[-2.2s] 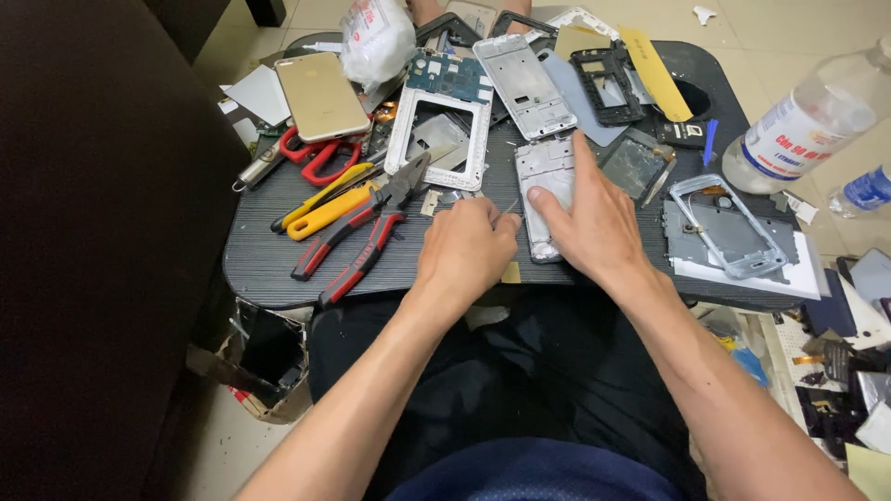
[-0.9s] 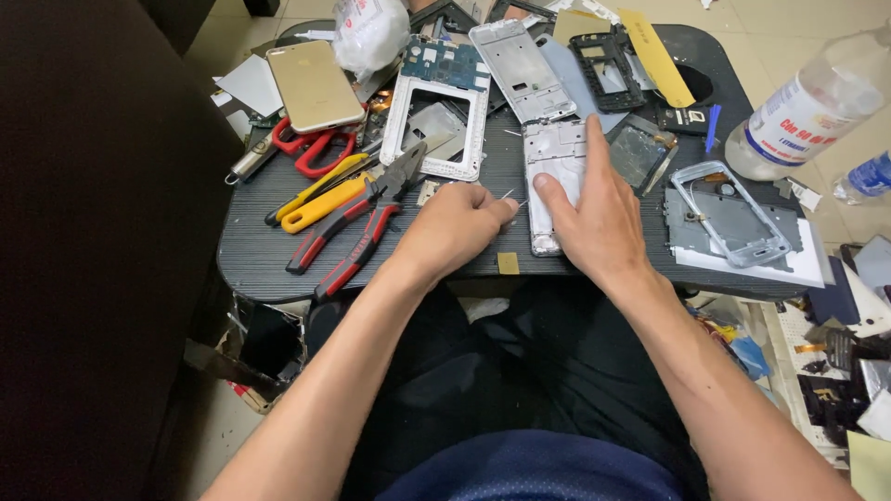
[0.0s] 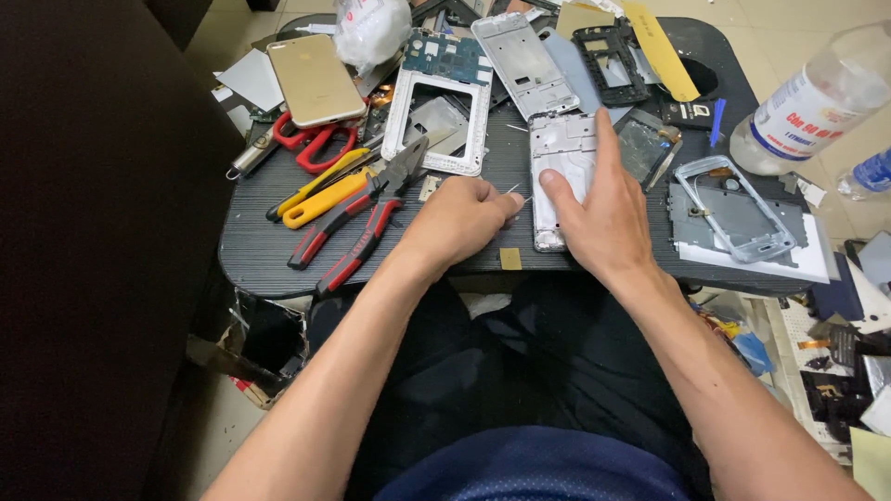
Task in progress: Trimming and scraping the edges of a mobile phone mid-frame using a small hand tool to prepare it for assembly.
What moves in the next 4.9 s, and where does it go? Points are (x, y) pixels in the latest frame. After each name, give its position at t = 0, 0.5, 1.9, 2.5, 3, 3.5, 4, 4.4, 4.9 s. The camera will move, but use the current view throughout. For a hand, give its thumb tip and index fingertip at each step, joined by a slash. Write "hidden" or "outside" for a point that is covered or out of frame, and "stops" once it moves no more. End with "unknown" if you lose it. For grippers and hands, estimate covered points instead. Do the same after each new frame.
silver phone mid-frame: (561, 174) (564, 173) (546, 188) (556, 157) (559, 181) (565, 179) (618, 147) (618, 143) (615, 173)
curved metal tweezers: (507, 193) (511, 197) (499, 195) (481, 194) (516, 179) (489, 202) stops
red and grey pliers: (370, 205) (370, 205) (370, 205) (370, 205) (370, 205) (370, 205) (380, 191) (405, 159) (417, 163)
left hand: (507, 201)/(504, 225) (513, 205)/(500, 217) (498, 203)/(489, 224) (499, 198)/(491, 201) (491, 202)/(501, 163) (465, 199)/(455, 159) (383, 217)/(355, 200) (412, 175)/(381, 184) (408, 197)/(385, 156)
right hand: (552, 176)/(605, 114) (558, 176)/(608, 113) (532, 218)/(556, 188) (567, 193)/(574, 176) (540, 207)/(595, 129) (536, 202)/(598, 128) (659, 137)/(594, 120) (626, 147)/(617, 127) (603, 157)/(673, 126)

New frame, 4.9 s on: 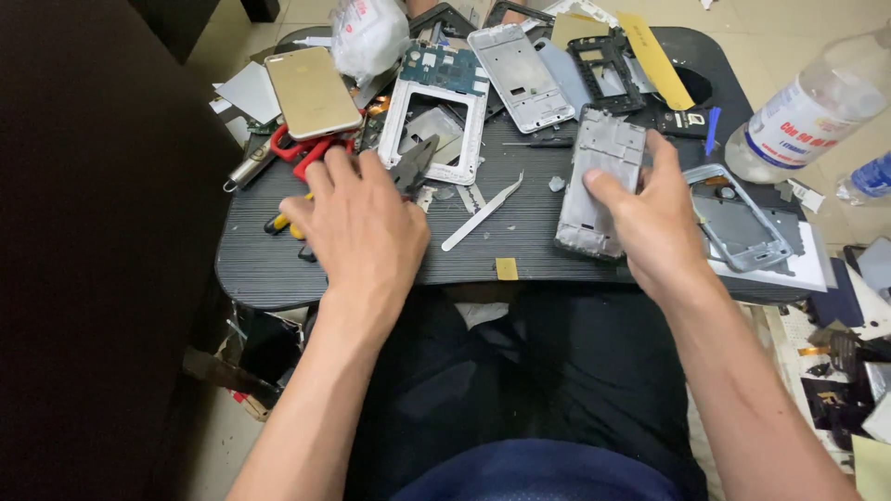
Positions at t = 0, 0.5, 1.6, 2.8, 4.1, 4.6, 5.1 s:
silver phone mid-frame: (599, 184) (598, 192) (545, 226) (543, 222) (540, 191) stops
red and grey pliers: (404, 178) (374, 205) stops
thin dark scraping tool: (539, 142) (547, 137) (491, 235) hidden (394, 229) stops
small gold square piece: (505, 267) (505, 267) hidden hidden (478, 263) (482, 247) (482, 247)
left hand: (396, 211)/(372, 172) (509, 145)/(525, 134) (505, 233)/(500, 232) (522, 249)/(517, 249) (428, 197)/(436, 186) stops
right hand: (586, 169)/(654, 136) (602, 179)/(641, 133) (538, 193)/(531, 171) (543, 191)/(537, 168) (473, 240)/(482, 235) (509, 207)/(515, 210) (497, 225)/(506, 229)

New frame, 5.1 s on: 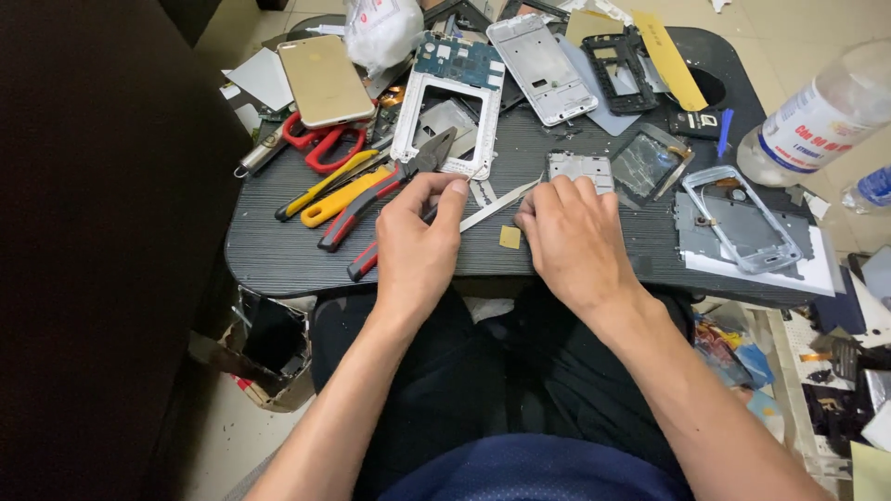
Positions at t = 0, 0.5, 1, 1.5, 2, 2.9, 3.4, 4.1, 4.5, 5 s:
silver phone mid-frame: (581, 173) (581, 173) (570, 207) (578, 214) (577, 218) (575, 219) (576, 220) (577, 219) (579, 218) (640, 187)
thin dark scraping tool: (430, 213) (432, 213) (469, 200) (522, 228) hidden hidden hidden hidden (507, 216) (509, 211)
left hand: (457, 185)/(467, 177) (456, 184)/(466, 178) (491, 192)/(492, 187) (537, 232)/(536, 223) (537, 233)/(534, 229) (542, 230)/(531, 229) (544, 222)/(536, 220) (541, 216)/(526, 215) (521, 209)/(521, 205) (512, 194)/(504, 191)
right hand: (522, 215)/(531, 220) (501, 148)/(503, 147) (568, 162)/(565, 142) (572, 178)/(571, 157) (569, 177)/(569, 157) (570, 178)/(572, 160) (569, 177)/(573, 158) (576, 171)/(579, 149) (556, 185)/(570, 150) (679, 100)/(716, 106)

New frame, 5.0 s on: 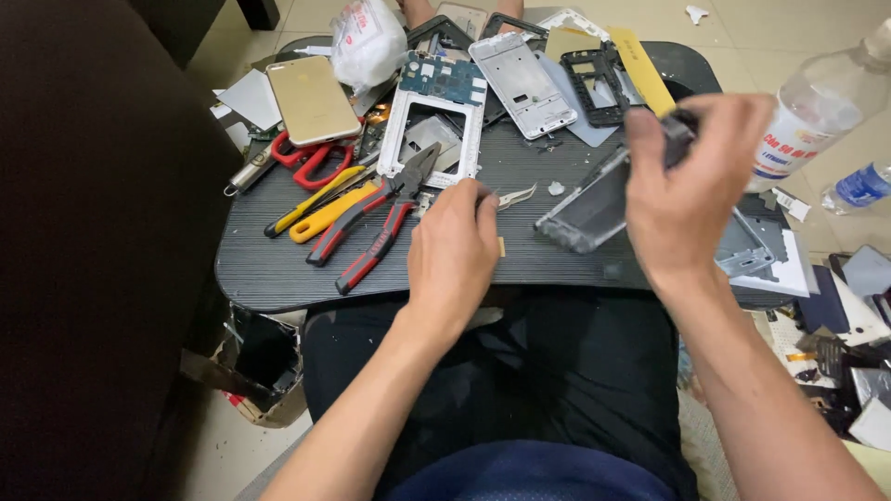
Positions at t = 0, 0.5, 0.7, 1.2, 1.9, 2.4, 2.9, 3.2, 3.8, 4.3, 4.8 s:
silver phone mid-frame: (607, 195) (577, 228) (573, 224) (565, 239) (565, 243) (567, 243) (576, 245) (586, 220) (566, 240) stops
thin dark scraping tool: (489, 221) (491, 217) (500, 221) (509, 228) hidden hidden hidden hidden hidden hidden hidden
left hand: (491, 205)/(483, 202) (502, 215)/(503, 211) (512, 223)/(513, 220) (523, 228)/(524, 225) (522, 231)/(522, 229) (527, 237)/(528, 239) (536, 238)/(540, 232) (536, 216)/(519, 226) (537, 218)/(520, 220) (537, 222)/(526, 221) (537, 201)/(517, 216)
right hand: (637, 114)/(675, 118) (518, 295)/(563, 264) (566, 224)/(574, 223) (547, 200)/(557, 175) (543, 204)/(563, 176) (549, 206)/(570, 173) (562, 205)/(586, 172) (615, 172)/(612, 170) (598, 205)/(590, 208) (599, 210)/(593, 215) (600, 208)/(598, 212)

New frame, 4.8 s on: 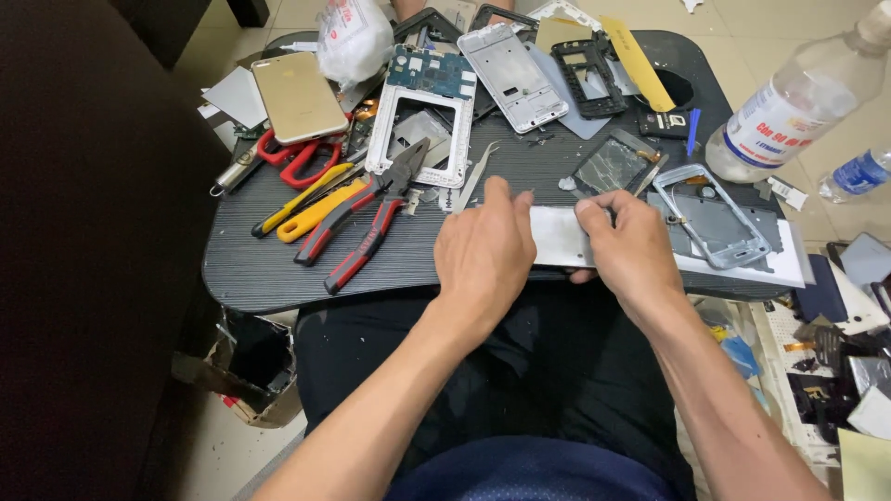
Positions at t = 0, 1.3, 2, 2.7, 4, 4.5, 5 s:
thin dark scraping tool: hidden hidden hidden hidden (508, 202) (477, 215) (475, 210)
left hand: (525, 197)/(506, 213) (532, 215)/(511, 227) (531, 217)/(510, 230) (534, 223)/(519, 233) (511, 207)/(501, 209) (495, 209)/(495, 213) (490, 212)/(488, 220)
right hand: (589, 203)/(589, 208) (559, 212)/(554, 203) (558, 189)/(562, 188) (551, 201)/(558, 217) (564, 224)/(588, 200) (558, 225)/(544, 202) (513, 231)/(525, 202)

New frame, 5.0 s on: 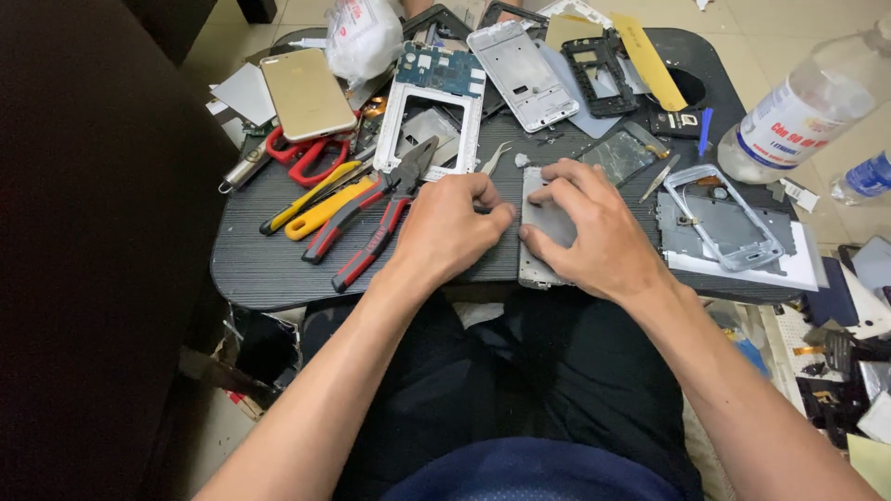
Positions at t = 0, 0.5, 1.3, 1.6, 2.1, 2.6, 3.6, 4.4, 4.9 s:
thin dark scraping tool: (483, 207) (487, 208) (495, 216) (492, 214) (497, 216) (504, 222) (499, 225) hidden hidden
left hand: (498, 209)/(497, 217) (500, 210)/(494, 217) (499, 217)/(495, 222) (505, 219)/(499, 221) (507, 221)/(511, 208) (509, 221)/(515, 213) stops

